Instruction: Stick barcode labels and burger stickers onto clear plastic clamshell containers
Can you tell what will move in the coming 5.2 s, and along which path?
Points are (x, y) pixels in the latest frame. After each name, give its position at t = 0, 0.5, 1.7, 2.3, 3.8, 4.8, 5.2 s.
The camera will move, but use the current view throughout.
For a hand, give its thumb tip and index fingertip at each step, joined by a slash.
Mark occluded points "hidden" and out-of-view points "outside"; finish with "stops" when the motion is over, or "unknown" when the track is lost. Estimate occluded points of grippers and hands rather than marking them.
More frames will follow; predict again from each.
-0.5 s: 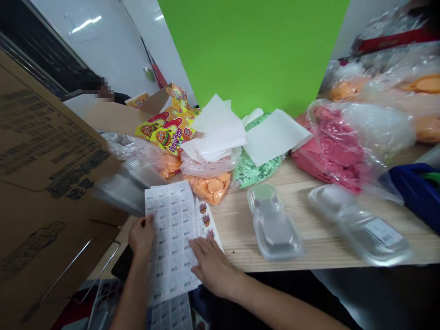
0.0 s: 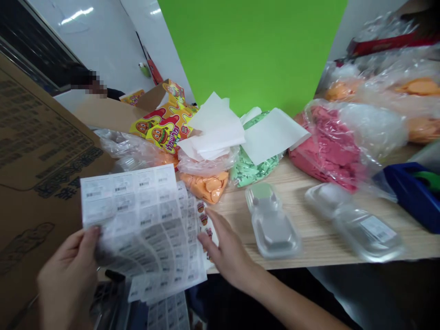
barcode label sheet: (195, 256) (263, 298) (276, 284) (306, 294) stops
clear plastic clamshell container: (271, 220) (271, 220) (271, 220) (271, 220) (275, 208) (356, 167) (352, 217)
white barcode label: hidden hidden hidden (274, 222) (274, 205) (348, 157) (377, 226)
right hand: (200, 238)/(202, 213) (288, 268)/(282, 246) (298, 231)/(300, 238) (281, 214)/(278, 212) (293, 237)/(271, 204) (370, 162)/(355, 158) (401, 213)/(372, 208)

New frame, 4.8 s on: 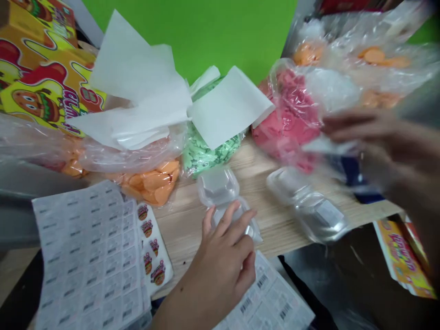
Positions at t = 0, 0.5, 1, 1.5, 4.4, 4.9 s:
barcode label sheet: (268, 301) (268, 301) (227, 311) (238, 305) (240, 307) (234, 319)
clear plastic clamshell container: (333, 160) (310, 208) (310, 208) (310, 208) hidden hidden
white barcode label: (327, 145) (333, 219) (333, 219) (333, 219) hidden hidden
left hand: (247, 250)/(251, 261) (245, 249)/(251, 263) (233, 246)/(232, 267) (204, 252)/(208, 263) (241, 242)/(245, 245) (229, 305)/(241, 326)
right hand: (352, 152)/(330, 144) (353, 201)/(329, 196) (270, 294)/(251, 282) (259, 291)/(260, 286) (297, 292)/(283, 250) (247, 282)/(235, 278)

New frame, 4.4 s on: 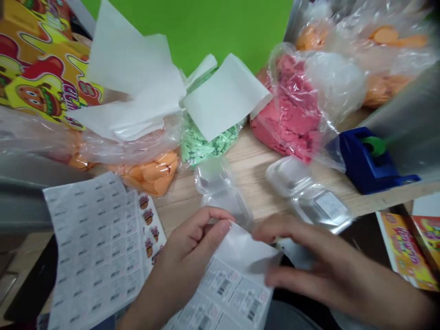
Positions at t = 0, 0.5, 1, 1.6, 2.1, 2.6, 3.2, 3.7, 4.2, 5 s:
barcode label sheet: (227, 284) (218, 294) (224, 286) (239, 278) (203, 295) (216, 284) (257, 278) stops
clear plastic clamshell container: (221, 191) (221, 191) (221, 191) (221, 191) (221, 191) (221, 191) (219, 194) (230, 167) (219, 192) (219, 190)
white barcode label: hidden hidden hidden (228, 206) (223, 206) (223, 206) (220, 194) (237, 158) (221, 193) (223, 181)
white barcode label: hidden hidden hidden hidden hidden hidden (195, 149) (218, 106) (196, 151) (193, 140)
left hand: (228, 226)/(233, 229) (214, 280)/(225, 298) (206, 250)/(207, 266) (213, 250)/(219, 256) (207, 233)/(205, 255) (188, 240)/(192, 253) (218, 265)/(225, 261) (227, 248)/(229, 249) (251, 255)/(249, 248) (246, 239)/(245, 250)
right hand: (279, 271)/(266, 232) (229, 260)/(219, 256) (226, 248)/(228, 257) (233, 186)/(228, 174) (216, 278)/(209, 285) unknown

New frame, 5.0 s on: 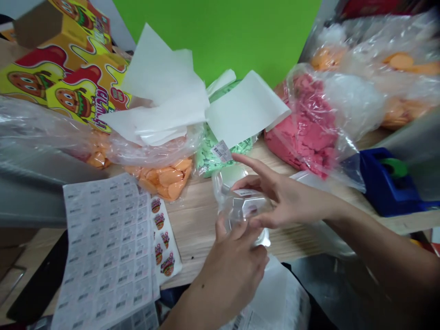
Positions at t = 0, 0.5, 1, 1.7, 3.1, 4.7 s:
barcode label sheet: (275, 301) (275, 301) (275, 301) (275, 301) (248, 296) (245, 279)
clear plastic clamshell container: (241, 202) (337, 204) (327, 213) (327, 213) hidden hidden
clear plastic clamshell container: hidden (238, 205) (238, 205) (238, 205) (332, 214) (312, 225)
white barcode label: (247, 193) (361, 220) (352, 226) (352, 226) hidden hidden
white barcode label: (222, 151) (357, 157) (301, 187) (241, 220) (356, 225) (353, 224)
left hand: (265, 255)/(263, 267) (264, 251)/(263, 264) (256, 289)/(260, 298) (243, 269)/(244, 274) (237, 240)/(229, 264) (232, 247)/(228, 263)
right hand: (249, 226)/(232, 155) (352, 215)/(352, 159) unknown

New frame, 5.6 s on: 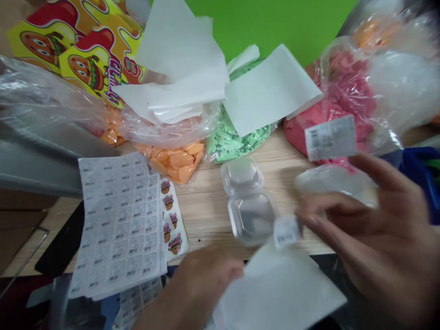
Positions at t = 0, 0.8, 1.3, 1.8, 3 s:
barcode label sheet: (275, 291) (290, 284) stops
clear plastic clamshell container: (248, 200) (248, 200) (250, 195) (250, 194) (370, 220)
white barcode label: (287, 230) (256, 214) (256, 198) (255, 191) hidden
white barcode label: (331, 138) (278, 138) (248, 146) (248, 141) (325, 193)
left hand: (239, 264)/(244, 278) (245, 257)/(250, 260) (252, 268)/(256, 265) (257, 258)/(261, 257) (251, 285)/(261, 301)
right hand: (300, 209)/(336, 152) (266, 199)/(281, 156) (260, 228)/(262, 157) (258, 215)/(257, 148) (327, 195)/(332, 194)

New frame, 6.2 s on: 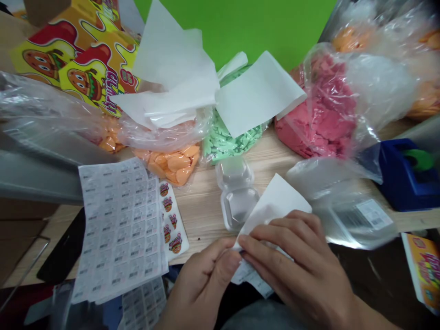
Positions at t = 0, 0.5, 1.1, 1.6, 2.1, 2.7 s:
barcode label sheet: (268, 225) (269, 224) (274, 219) (276, 221) (291, 275) (291, 275)
white barcode label: hidden hidden (229, 256) (219, 276) (259, 203) (241, 203)
white barcode label: hidden hidden hidden hidden (279, 132) (236, 152)
left hand: (242, 249)/(255, 256) (237, 233)/(240, 252) (237, 223)/(234, 235) (235, 226)/(234, 237) (243, 275)/(251, 282) (240, 246)/(243, 246)
right hand: (254, 251)/(241, 243) (250, 267)/(234, 269) (260, 278)/(238, 284) (250, 293)/(232, 307) (277, 196)/(298, 144) (247, 196)/(243, 158)

